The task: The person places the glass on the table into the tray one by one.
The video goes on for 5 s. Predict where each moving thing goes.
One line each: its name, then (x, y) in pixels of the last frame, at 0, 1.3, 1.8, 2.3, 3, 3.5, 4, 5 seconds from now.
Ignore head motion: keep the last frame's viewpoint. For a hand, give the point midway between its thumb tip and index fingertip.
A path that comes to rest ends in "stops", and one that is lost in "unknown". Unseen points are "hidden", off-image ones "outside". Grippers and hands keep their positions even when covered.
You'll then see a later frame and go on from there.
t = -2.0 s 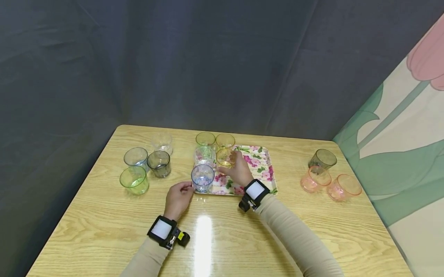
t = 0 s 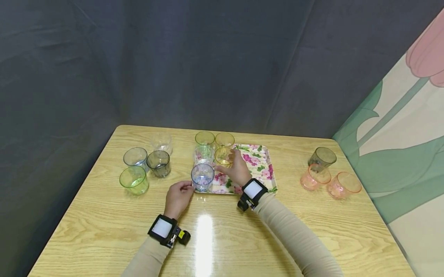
pink glass: (343, 185) (343, 185) (343, 185) (343, 185) (341, 186) (341, 186) (342, 187) (284, 176)
right hand: (228, 158) (347, 147) (396, 172) (369, 179) (354, 183) (351, 183) (357, 183) unknown

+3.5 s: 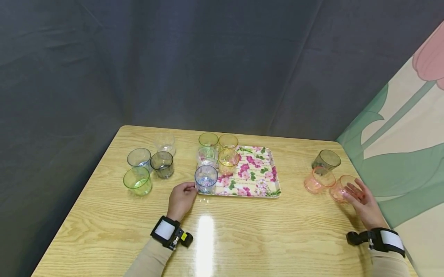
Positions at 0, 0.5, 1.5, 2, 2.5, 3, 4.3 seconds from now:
pink glass: (346, 189) (348, 190) (290, 178) (261, 173) (244, 177) (235, 180) (229, 180)

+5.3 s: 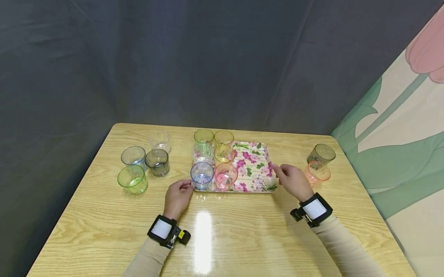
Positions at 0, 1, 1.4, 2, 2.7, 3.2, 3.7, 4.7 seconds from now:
left hand: (198, 184) (197, 183) (194, 182) (135, 171) (125, 171) (131, 173) stops
right hand: (280, 173) (281, 192) (280, 192) (279, 192) (280, 192) (280, 192) (280, 191) (284, 183)

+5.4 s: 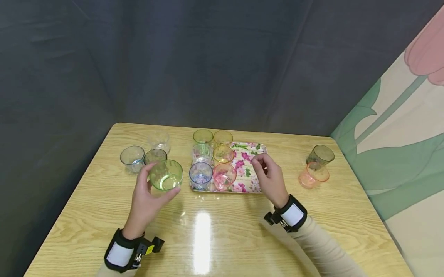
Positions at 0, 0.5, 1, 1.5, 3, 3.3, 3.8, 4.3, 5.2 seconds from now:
green glass: (166, 176) (204, 185) (217, 189) (219, 186) (252, 139) (248, 142) (242, 143) stops
left hand: (173, 175) (211, 185) (221, 189) (214, 183) (196, 184) stops
right hand: (258, 162) (244, 159) (237, 168) (225, 185) (258, 137) (253, 141) (248, 143) (247, 142) (264, 160)

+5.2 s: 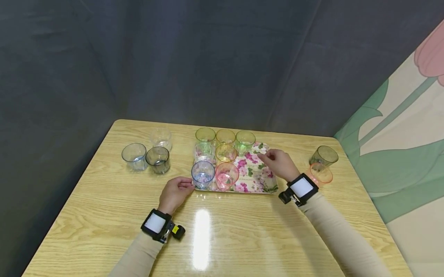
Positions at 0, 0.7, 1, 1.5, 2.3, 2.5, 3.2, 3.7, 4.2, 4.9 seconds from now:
left hand: (198, 184) (198, 184) (198, 184) (186, 173) (114, 145) (125, 151) (139, 154) (137, 155) (134, 156) (144, 150)
right hand: (267, 160) (281, 190) (280, 192) (280, 193) (279, 193) (279, 193) (279, 193) (280, 193) (279, 193) (290, 166)

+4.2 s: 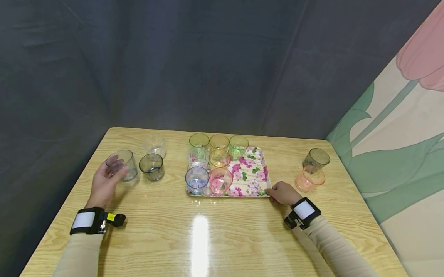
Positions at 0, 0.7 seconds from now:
blue-gray glass: (122, 165) (133, 159)
left hand: (128, 163) (137, 157)
right hand: (274, 196) (283, 169)

